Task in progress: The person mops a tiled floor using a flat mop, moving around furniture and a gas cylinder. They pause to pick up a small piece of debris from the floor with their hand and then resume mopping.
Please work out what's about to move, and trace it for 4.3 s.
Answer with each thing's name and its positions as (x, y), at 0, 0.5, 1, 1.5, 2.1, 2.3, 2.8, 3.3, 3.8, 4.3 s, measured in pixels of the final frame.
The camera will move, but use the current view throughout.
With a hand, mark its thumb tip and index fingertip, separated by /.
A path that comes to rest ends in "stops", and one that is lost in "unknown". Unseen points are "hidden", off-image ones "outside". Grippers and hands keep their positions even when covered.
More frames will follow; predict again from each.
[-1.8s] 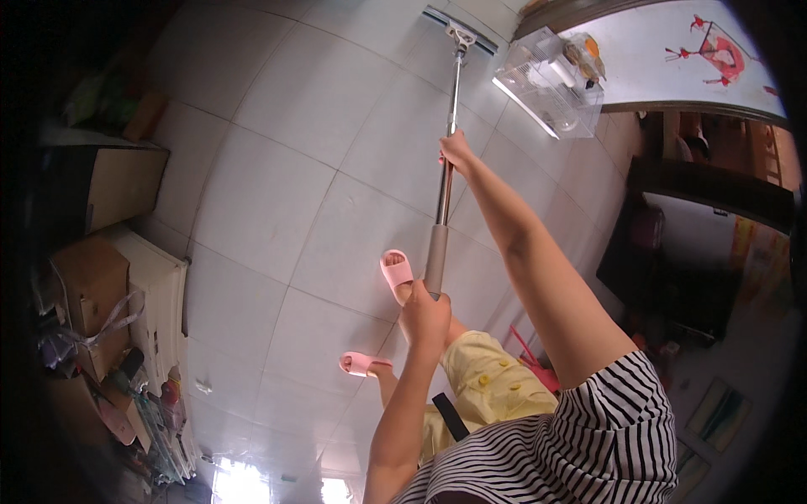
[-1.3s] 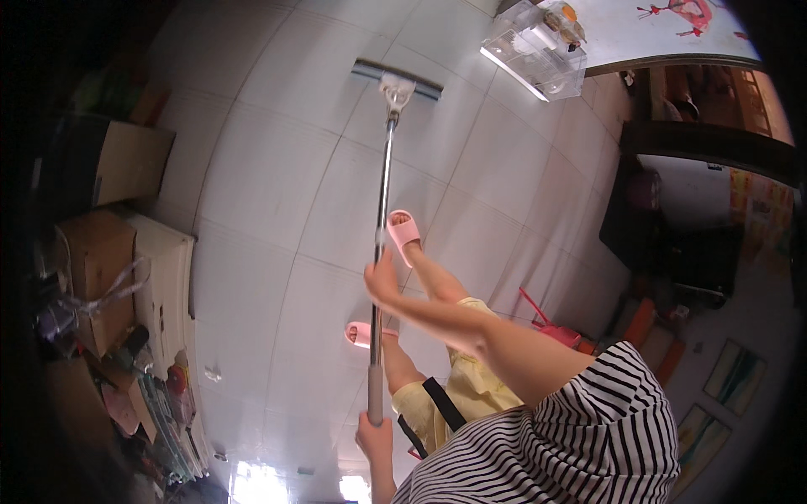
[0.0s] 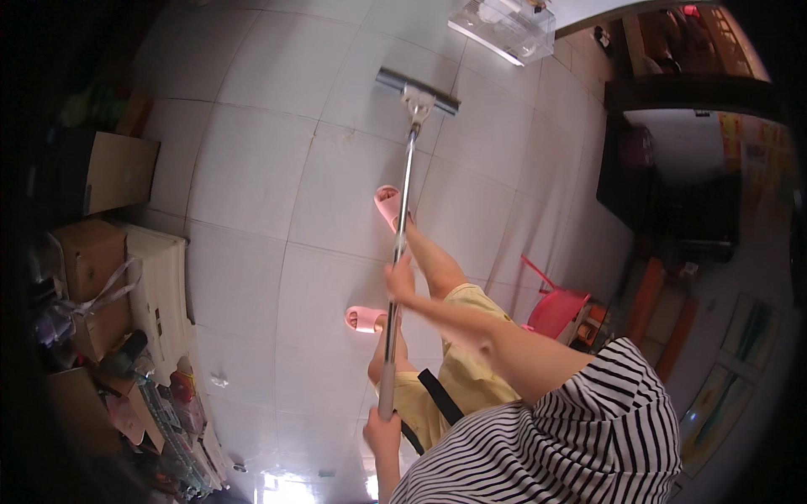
flat mop with metal handle: (403, 214) (407, 247) (497, 152) (441, 289) (566, 127) (574, 119) (460, 253) (564, 167) (510, 242) (524, 229)
left hand: (395, 416)/(385, 412) (404, 451)/(396, 451) (493, 314)/(481, 310) (401, 471)/(391, 469) (547, 217)/(537, 216) (554, 196)/(544, 192) (394, 430)/(384, 428) (532, 261)/(523, 255) (446, 362)/(434, 359) (466, 369)/(455, 367)
right hand: (391, 265)/(404, 259) (393, 315)/(401, 306) (477, 182)/(484, 182) (417, 347)/(426, 342) (543, 145)/(550, 142) (545, 141)/(555, 138) (431, 330)/(439, 324) (536, 194)/(537, 198) (468, 287)/(473, 287) (488, 284)/(491, 283)

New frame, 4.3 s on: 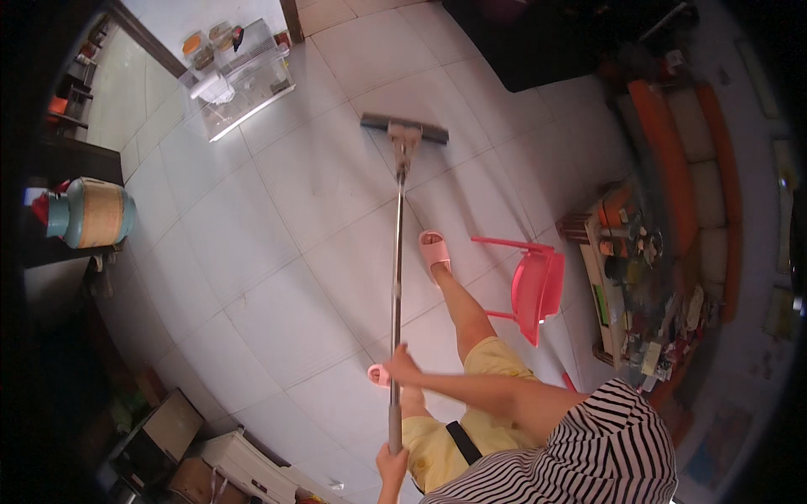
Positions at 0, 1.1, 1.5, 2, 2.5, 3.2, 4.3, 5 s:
flat mop with metal handle: (397, 265) (451, 168) (434, 263) (513, 77) (486, 166) (525, 159) (441, 267) (545, 134)
left hand: (405, 448)/(399, 448) (433, 336)/(420, 329) (390, 461)/(378, 454) (504, 171)/(496, 170) (442, 321)/(433, 315) (459, 293)/(450, 289) (367, 451)/(354, 447) (516, 238)/(504, 238)
right hand: (386, 360)/(403, 343) (431, 241)/(442, 236) (394, 351)/(396, 356) (496, 111)/(496, 117) (455, 221)/(460, 228) (489, 210)/(488, 215) (392, 348)/(396, 351) (516, 168)/(518, 176)

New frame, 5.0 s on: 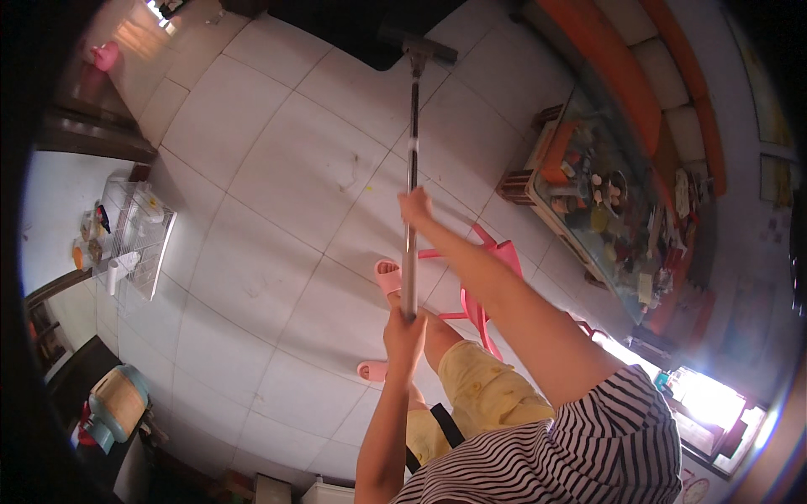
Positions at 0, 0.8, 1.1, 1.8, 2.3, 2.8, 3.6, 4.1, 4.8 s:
flat mop with metal handle: (414, 145) (402, 211) (425, 98) (393, 282) (431, 137) (400, 229) (475, 125) (405, 254) (473, 182)
left hand: (420, 317)/(409, 318) (409, 395)/(400, 395) (434, 253)/(426, 257) (400, 466)/(393, 465) (432, 315)/(425, 315) (415, 418)/(409, 416) (446, 251)/(435, 251) (361, 430)/(353, 428) (425, 336)/(416, 332)
right hand: (402, 194)/(410, 199) (389, 282)/(394, 280) (411, 140)/(415, 147) (382, 368)/(391, 362) (416, 197)/(422, 201) (388, 308)/(400, 298) (456, 159)/(457, 168) (375, 323)/(385, 322) (451, 224)/(459, 226)

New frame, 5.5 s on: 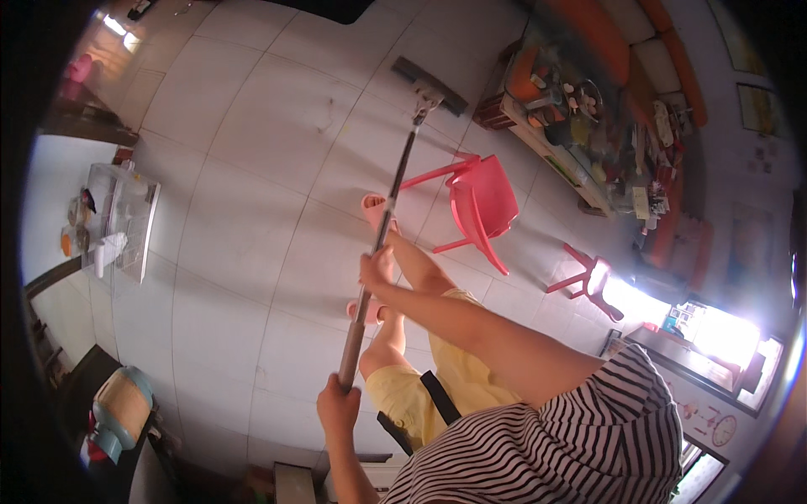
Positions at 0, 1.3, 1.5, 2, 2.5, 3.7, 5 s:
flat mop with metal handle: (392, 199) (403, 180) (389, 285) (423, 401) (332, 359) (354, 419) (400, 459)
left hand: (352, 391)/(342, 388) (423, 362)/(411, 360) (447, 427)/(437, 425) (506, 485)/(501, 485) (456, 420)/(451, 417) (483, 420)/(480, 419) (491, 440)/(489, 436)
right hand: (365, 257)/(378, 254) (384, 230)/(390, 230) (395, 319)/(400, 312) (455, 448)/(461, 434) (370, 358)/(376, 357) (406, 406)/(408, 406) (394, 435)/(398, 435)

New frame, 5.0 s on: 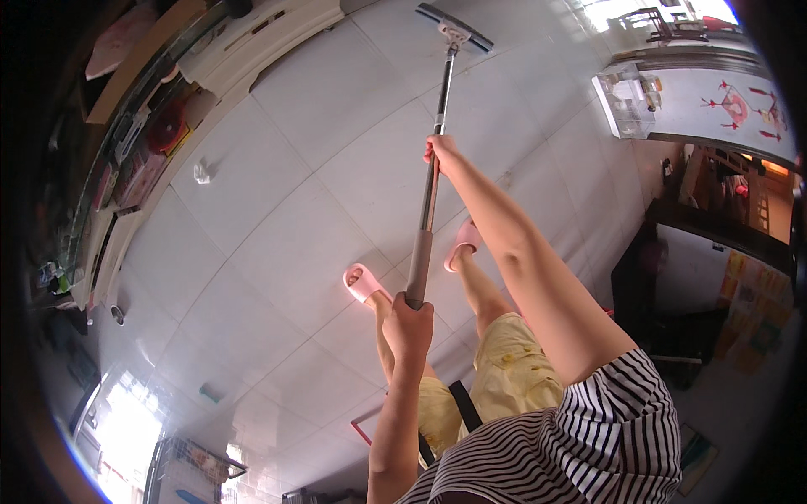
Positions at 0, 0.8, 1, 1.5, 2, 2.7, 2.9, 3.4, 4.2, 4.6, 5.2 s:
flat mop with metal handle: (439, 126) (366, 305) (432, 239) (439, 221) (329, 317) (365, 300) (361, 277) (385, 240) (384, 256) (372, 252) (380, 249)
left hand: (421, 313)/(409, 309) (345, 495)/(340, 497) (379, 437)/(373, 436) (367, 400)/(359, 394) (322, 486)/(318, 484) (358, 476)/(352, 472) (352, 460)/(342, 454) (382, 426)/(381, 425) (390, 442)/(390, 442) (386, 433)/(385, 433) (399, 433)/(399, 431)
right hand: (426, 143)/(426, 149) (350, 370)/(351, 372) (406, 287)/(406, 290) (411, 234)/(413, 230) (323, 350)/(329, 345) (357, 334)/(363, 332) (353, 299)/(357, 302) (380, 258)/(385, 256) (384, 273)/(386, 275) (384, 260)/(382, 265) (394, 262)/(393, 265)

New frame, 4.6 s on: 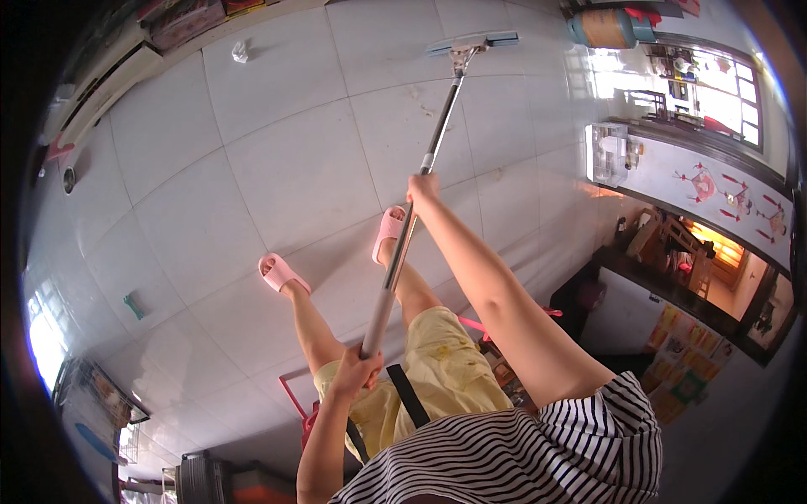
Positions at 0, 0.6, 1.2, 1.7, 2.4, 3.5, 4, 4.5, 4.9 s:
flat mop with metal handle: (429, 160) (435, 162) (430, 171) (431, 166) (425, 185) (425, 185) (440, 179) (445, 167) (440, 151)
left hand: (382, 363)/(380, 364) (395, 366)/(393, 365) (398, 383)/(396, 381) (397, 381)/(395, 379) (390, 405)/(386, 404) (390, 403)/(387, 400) (393, 389)/(390, 390) (389, 344)/(379, 339) (392, 334)/(379, 327)
right hand: (415, 183)/(413, 187) (423, 189)/(421, 192) (420, 195)/(422, 199) (419, 192)/(419, 195) (404, 212)/(407, 215) (410, 217)/(411, 213) (411, 211)/(409, 214) (421, 185)/(424, 192) (418, 165)/(416, 174)

